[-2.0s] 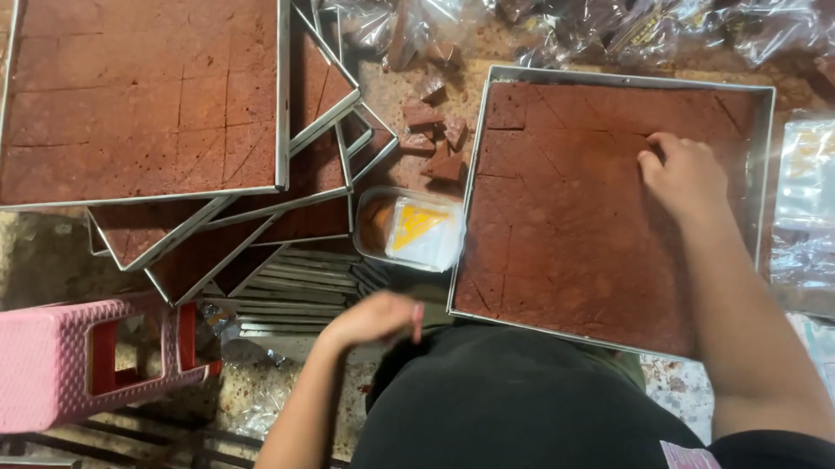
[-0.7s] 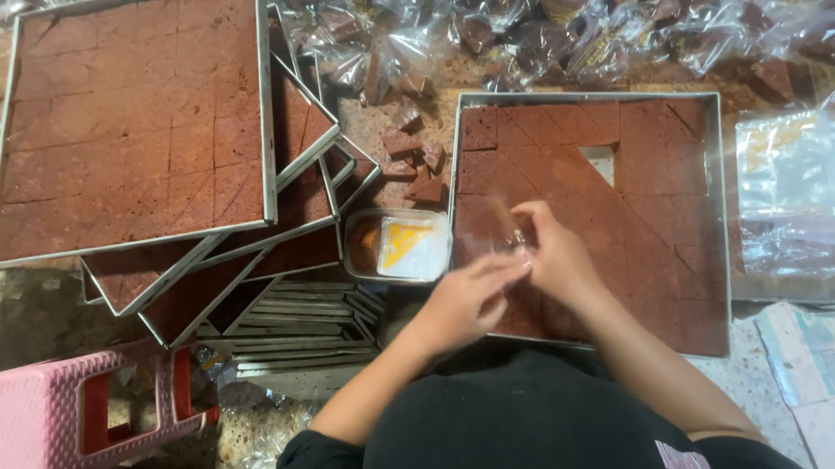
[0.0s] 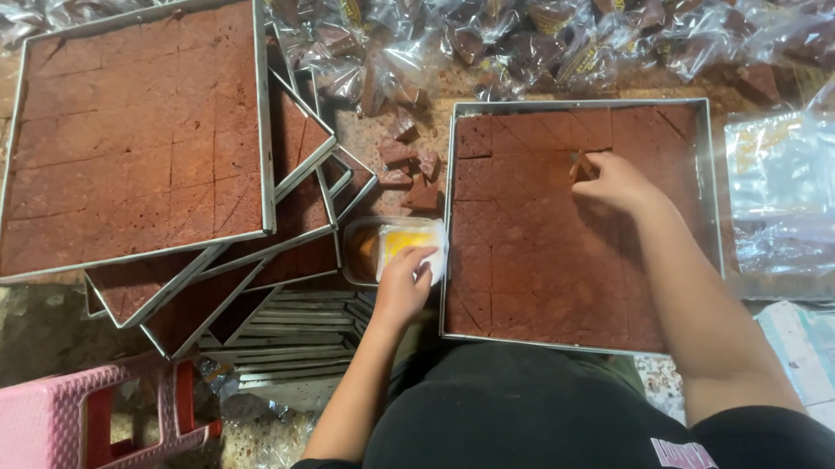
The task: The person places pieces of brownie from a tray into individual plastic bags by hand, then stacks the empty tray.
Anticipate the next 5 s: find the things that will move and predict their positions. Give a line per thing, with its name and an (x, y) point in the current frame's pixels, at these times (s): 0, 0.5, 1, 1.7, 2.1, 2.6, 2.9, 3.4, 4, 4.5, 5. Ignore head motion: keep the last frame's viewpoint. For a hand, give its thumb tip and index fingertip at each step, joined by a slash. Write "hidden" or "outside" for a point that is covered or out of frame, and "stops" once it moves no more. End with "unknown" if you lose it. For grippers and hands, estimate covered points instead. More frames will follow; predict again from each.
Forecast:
triangular brownie piece: (583, 167) (503, 239) hidden hidden hidden hidden hidden hidden hidden hidden hidden
triangular brownie piece: (557, 164) (557, 164) (557, 164) (494, 230) hidden hidden hidden hidden hidden hidden hidden
triangular brownie piece: hidden (545, 182) (545, 182) (545, 182) (546, 164) (456, 242) (504, 249) hidden hidden hidden hidden
triangular brownie piece: hidden hidden hidden hidden hidden (531, 167) (531, 167) (531, 167) (501, 161) (514, 238) hidden
clear plastic bag: (410, 250) (479, 219) hidden hidden hidden hidden hidden hidden hidden hidden hidden
clear plastic bag: hidden (405, 252) (413, 250) (480, 221) hidden hidden hidden hidden hidden hidden hidden
clear plastic bag: hidden hidden hidden (407, 250) (412, 247) (434, 238) (500, 248) hidden hidden hidden hidden
clear plastic bag: hidden hidden hidden hidden hidden hidden (410, 249) (413, 246) (412, 244) (510, 240) hidden
left hand: (428, 266)/(436, 251) (483, 259)/(494, 220) (439, 263)/(435, 266) (486, 279)/(512, 252) (434, 269)/(432, 269) (449, 264)/(460, 224) (490, 278)/(512, 264) (430, 269)/(433, 264) (429, 267)/(435, 245) (487, 268)/(498, 256) (424, 268)/(427, 261)
right hand: (571, 199)/(576, 172) (496, 252)/(488, 223) (556, 176)/(578, 190) (501, 235)/(486, 201) (529, 183)/(548, 162) (494, 252)/(466, 234) (516, 246)/(487, 229) (508, 181)/(520, 182) (497, 180)/(495, 154) (518, 236)/(484, 223) (484, 197)/(503, 170)

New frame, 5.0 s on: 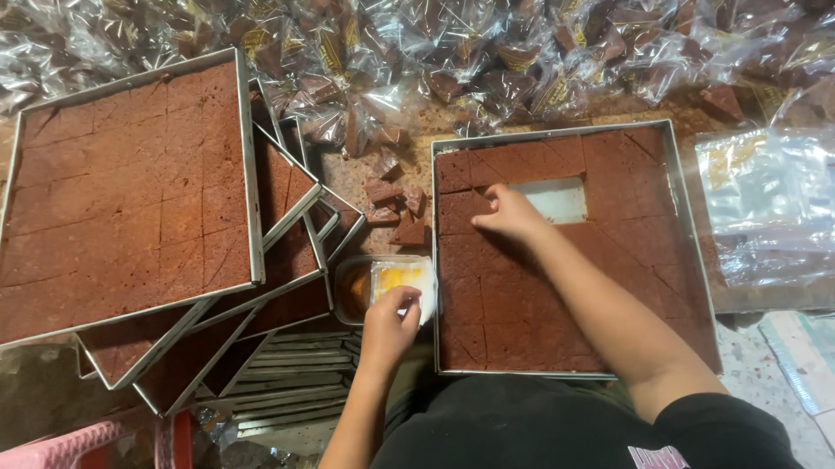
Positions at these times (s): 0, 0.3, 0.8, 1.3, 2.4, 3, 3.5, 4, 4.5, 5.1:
triangular brownie piece: (485, 208) (485, 193) (478, 262) hidden hidden hidden hidden hidden hidden hidden
triangular brownie piece: hidden hidden (463, 205) (463, 205) (512, 239) hidden hidden hidden hidden hidden
triangular brownie piece: hidden hidden (452, 222) (452, 222) (452, 222) (452, 222) (481, 285) (490, 292) hidden hidden
triangular brownie piece: hidden hidden hidden hidden hidden hidden (566, 237) (566, 237) (566, 237) (480, 300)
clear plastic bag: (403, 284) (402, 280) (460, 253) hidden hidden hidden hidden hidden hidden hidden
clear plastic bag: hidden hidden hidden hidden hidden (397, 285) (420, 288) (453, 268) hidden hidden
clear plastic bag: hidden hidden hidden hidden hidden hidden hidden (392, 290) (397, 282) (441, 269)
left hand: (417, 302)/(419, 295) (417, 292)/(433, 280) (477, 312)/(492, 281) (431, 309)/(421, 295) (420, 303)/(425, 268) (421, 306)/(423, 286) (433, 306)/(443, 271) (475, 307)/(488, 268) (422, 300)/(419, 303) (460, 297)/(473, 261)
right hand: (471, 228)/(487, 199) (474, 225)/(478, 177) (470, 275)/(471, 250) (486, 200)/(498, 204) (513, 258)/(505, 232) (525, 212)/(563, 153) (492, 275)/(502, 243) (487, 307)/(477, 281) (552, 241)/(569, 218) (488, 314)/(466, 288)

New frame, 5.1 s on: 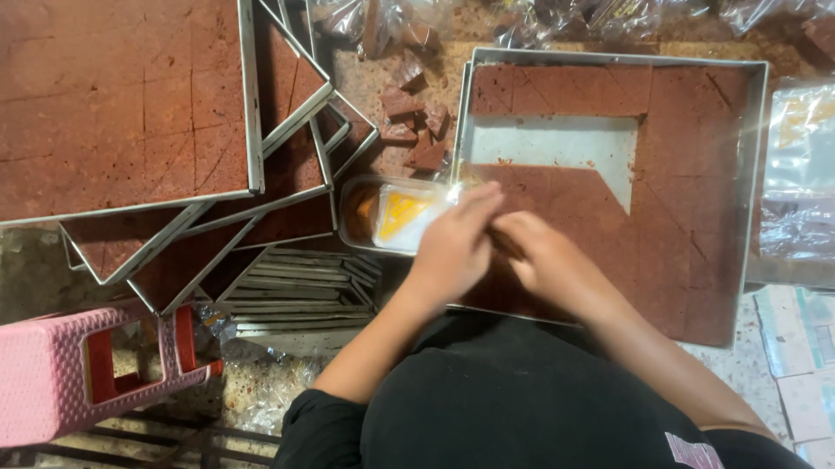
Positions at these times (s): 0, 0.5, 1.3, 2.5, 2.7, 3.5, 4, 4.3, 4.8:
triangular brownie piece: (604, 202) (604, 202) (508, 218) hidden hidden hidden hidden hidden hidden
triangular brownie piece: hidden hidden (561, 177) (546, 223) (545, 224) (530, 229) hidden hidden hidden
triangular brownie piece: hidden hidden hidden (546, 187) (546, 187) (546, 187) (546, 187) (585, 163) (538, 227)
clear plastic bag: (406, 218) (410, 213) (478, 205) hidden hidden hidden hidden hidden hidden
clear plastic bag: hidden hidden (401, 218) (408, 216) (404, 214) (487, 206) hidden hidden hidden
clear plastic bag: hidden hidden hidden hidden hidden (405, 219) (412, 211) (409, 211) (533, 227)
left hand: (479, 235)/(501, 197) (439, 238)/(429, 229) (501, 268)/(532, 249) (432, 211)/(430, 197) (418, 208)/(416, 210) (500, 262)/(525, 217) (442, 226)/(441, 226) (429, 229)/(444, 209) (480, 244)/(500, 225)
right hand: (507, 256)/(487, 225) (601, 173)/(623, 144) (523, 223)/(506, 193) (559, 227)/(556, 210) (543, 238)/(547, 208) (517, 223)/(507, 203) (537, 203)/(569, 164) (572, 174)/(589, 147) (554, 225)/(514, 203)

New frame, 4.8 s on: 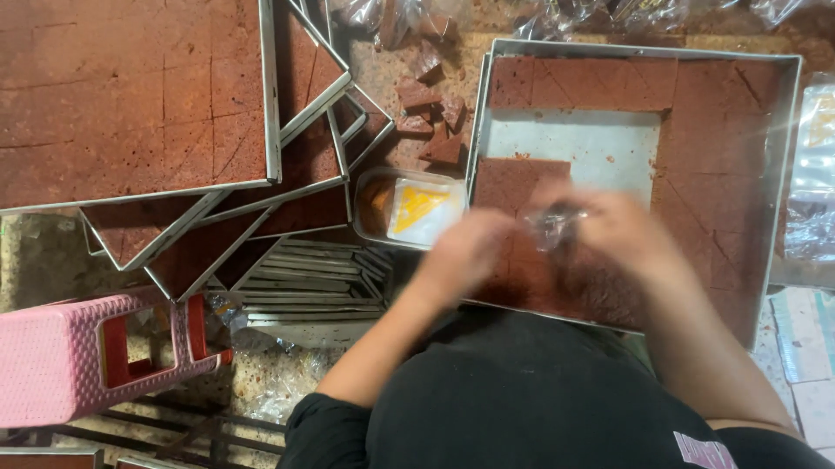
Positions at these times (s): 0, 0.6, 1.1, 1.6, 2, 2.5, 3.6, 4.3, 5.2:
triangular brownie piece: (553, 176) (507, 188) (557, 69) hidden hidden hidden hidden hidden hidden
triangular brownie piece: hidden hidden (525, 201) (550, 172) (528, 205) hidden hidden hidden hidden
triangular brownie piece: hidden hidden (495, 185) (495, 185) (495, 185) (495, 185) (481, 221) (494, 261) hidden
clear plastic bag: (423, 212) (435, 217) (550, 46) hidden hidden hidden hidden hidden hidden
clear plastic bag: hidden hidden (415, 213) (419, 214) (484, 199) hidden hidden hidden hidden
clear plastic bag: hidden hidden hidden hidden (410, 221) (417, 213) (439, 170) (489, 254) hidden
left hand: (495, 243)/(516, 224) (447, 230)/(462, 201) (465, 235)/(460, 210) (437, 239)/(454, 222) (497, 248)/(517, 197) (453, 241)/(453, 236) (462, 231)/(475, 194) (466, 226)/(461, 203) (442, 226)/(451, 207)
right hand: (572, 225)/(531, 202) (537, 203)/(529, 179) (611, 146)/(609, 104) (543, 194)/(559, 161) (523, 226)/(529, 190) (530, 151)/(535, 107) (492, 236)/(478, 215) (602, 136)/(592, 133) (477, 204)/(482, 186)

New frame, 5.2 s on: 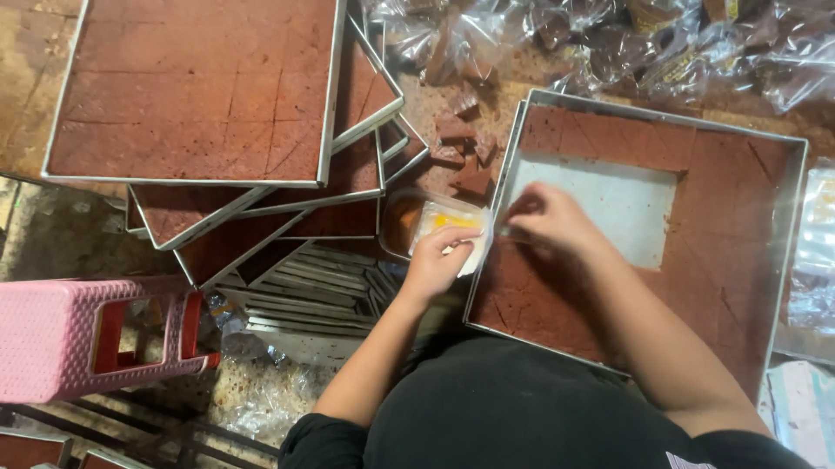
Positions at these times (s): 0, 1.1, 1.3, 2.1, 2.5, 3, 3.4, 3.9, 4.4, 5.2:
triangular brownie piece: hidden (563, 264) (559, 254) (557, 248) hidden hidden hidden hidden hidden hidden
triangular brownie piece: hidden hidden hidden hidden (591, 284) (588, 213) (556, 217) (556, 217) (556, 217) (580, 266)
triangular brownie piece: hidden hidden hidden hidden (568, 264) (568, 264) (563, 264) (540, 269) hidden hidden
clear plastic bag: hidden (451, 230) (448, 232) (537, 242) hidden hidden hidden hidden hidden hidden
clear plastic bag: hidden hidden hidden (452, 234) (457, 229) (461, 235) (457, 232) (516, 237) hidden hidden
clear plastic bag: hidden hidden hidden hidden hidden hidden hidden (451, 235) (452, 233) (582, 265)
left hand: (468, 246)/(480, 230) (463, 249)/(468, 242) (466, 248)/(481, 236) (550, 296)/(590, 271) (476, 263)/(472, 256) (479, 254)/(500, 227) (465, 260)/(486, 235) (516, 260)/(539, 223) (484, 263)/(473, 257) (509, 255)/(523, 253)
right hand: (503, 230)/(509, 215) (562, 288)/(577, 255) (583, 297)/(575, 262) (561, 260)/(563, 234) (619, 231)/(623, 205) (595, 246)/(584, 234) (554, 264)/(578, 255) (549, 287)/(524, 253) (585, 225)/(548, 197) (612, 270)/(562, 242)

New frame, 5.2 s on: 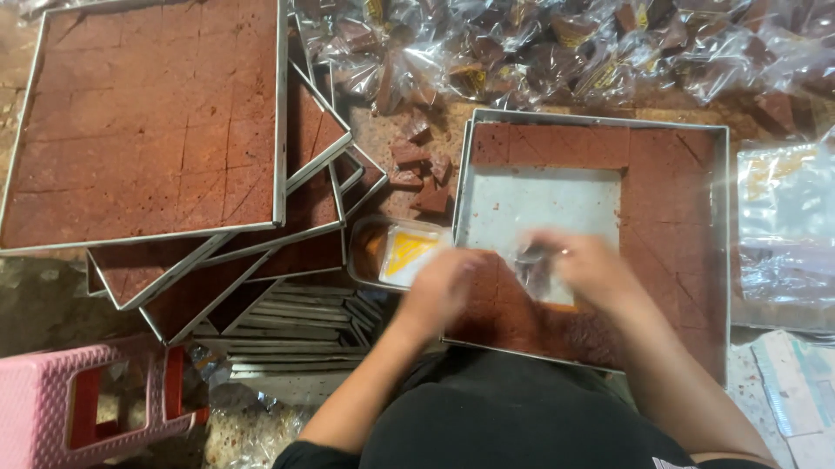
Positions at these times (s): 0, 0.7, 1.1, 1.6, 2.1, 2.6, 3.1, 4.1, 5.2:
triangular brownie piece: (514, 294) (514, 294) (497, 245) (577, 17) hidden hidden hidden hidden hidden
triangular brownie piece: hidden (481, 262) (481, 262) (481, 262) (482, 250) (524, 243) hidden hidden hidden
triangular brownie piece: hidden hidden hidden hidden hidden hidden hidden (512, 312) (508, 274)
clear plastic bag: (410, 257) (414, 251) (446, 247) (571, 28) hidden hidden hidden hidden hidden
clear plastic bag: hidden hidden hidden (409, 252) (414, 251) (516, 246) hidden hidden hidden
clear plastic bag: hidden hidden hidden hidden hidden hidden hidden (413, 254) (490, 265)
left hand: (470, 265)/(483, 261) (444, 269)/(459, 242) (457, 279)/(471, 244) (438, 282)/(438, 257) (439, 274)/(446, 255) (470, 283)/(477, 268) (432, 276)/(430, 268) (436, 276)/(437, 277) (497, 301)/(515, 275)
right hand: (566, 268)/(517, 246) (495, 285)/(510, 228) (513, 258)/(494, 234) (594, 194)/(613, 141) (490, 265)/(489, 238) (533, 248)/(503, 232) (452, 284)/(456, 255) (501, 324)/(515, 307) (494, 273)/(512, 264)

